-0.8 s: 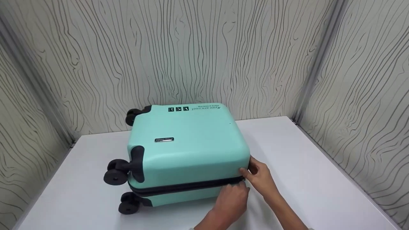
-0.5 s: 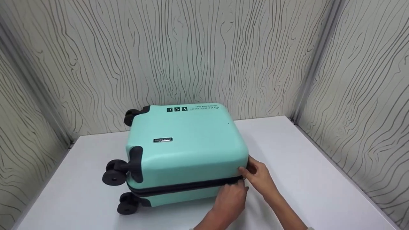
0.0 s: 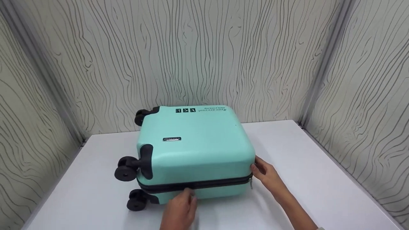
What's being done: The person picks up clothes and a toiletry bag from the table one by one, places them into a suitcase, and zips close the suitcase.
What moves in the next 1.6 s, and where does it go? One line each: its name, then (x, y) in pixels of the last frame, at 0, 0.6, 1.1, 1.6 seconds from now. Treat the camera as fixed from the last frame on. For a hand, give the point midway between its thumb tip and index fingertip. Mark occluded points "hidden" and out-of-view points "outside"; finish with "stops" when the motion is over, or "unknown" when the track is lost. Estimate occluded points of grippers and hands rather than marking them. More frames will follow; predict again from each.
mint green hard-shell suitcase: (194, 153) (195, 153) (180, 158) hidden
left hand: (200, 201) (153, 190) (135, 180) unknown
right hand: (255, 165) (253, 166) (240, 188) unknown

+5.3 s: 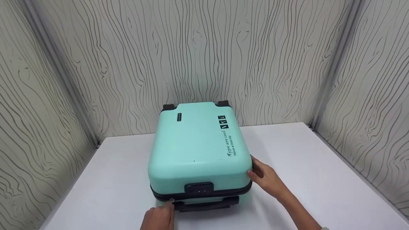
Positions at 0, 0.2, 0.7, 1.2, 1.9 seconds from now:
left hand: (180, 218) (197, 218) (228, 216) (243, 212) (260, 205)

